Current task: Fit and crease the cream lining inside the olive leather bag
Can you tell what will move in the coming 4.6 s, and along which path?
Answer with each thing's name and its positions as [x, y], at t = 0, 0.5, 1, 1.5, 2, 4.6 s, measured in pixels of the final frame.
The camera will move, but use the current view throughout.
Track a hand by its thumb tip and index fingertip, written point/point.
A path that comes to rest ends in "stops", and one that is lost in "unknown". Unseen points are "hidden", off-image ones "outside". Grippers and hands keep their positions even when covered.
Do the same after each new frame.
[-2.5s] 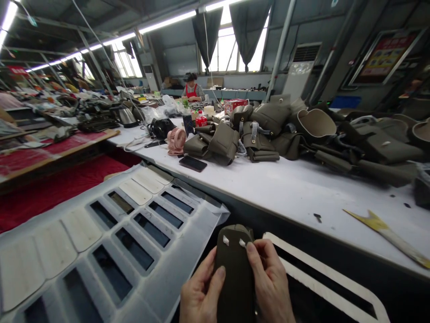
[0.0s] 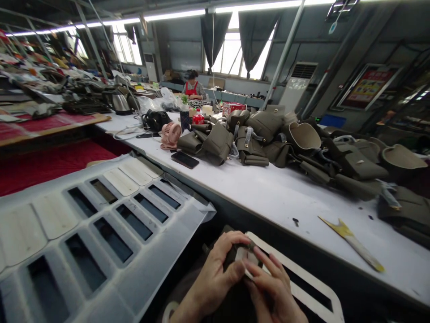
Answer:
olive leather bag with white tabs: [238, 289] [235, 294] [235, 285] [234, 286] [228, 278] [233, 268]
left hand: [245, 265]/[250, 245] [218, 242]/[238, 235] [240, 260]/[239, 234] [233, 252]/[235, 236] [227, 250]/[225, 234] [232, 240]/[230, 247]
right hand: [254, 278]/[250, 274] [249, 268]/[245, 263] [242, 248]/[240, 248] [245, 244]/[243, 244] [241, 260]/[239, 259] [251, 249]/[250, 258]

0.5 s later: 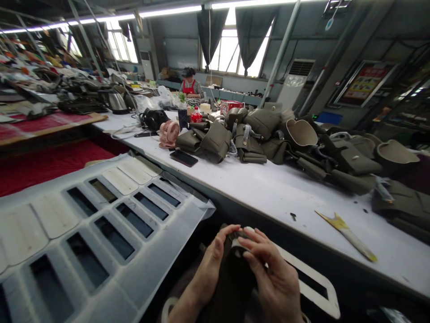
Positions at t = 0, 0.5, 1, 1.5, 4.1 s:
olive leather bag with white tabs: [234, 283] [235, 275] [234, 276] [229, 268] [233, 259]
left hand: [218, 235]/[237, 229] [240, 251]/[239, 227] [233, 244]/[235, 229] [227, 242]/[225, 228] [231, 233]/[230, 240]
right hand: [248, 258]/[245, 254] [241, 240]/[240, 240] [244, 237]/[243, 237] [240, 251]/[238, 251] [250, 241]/[249, 250]

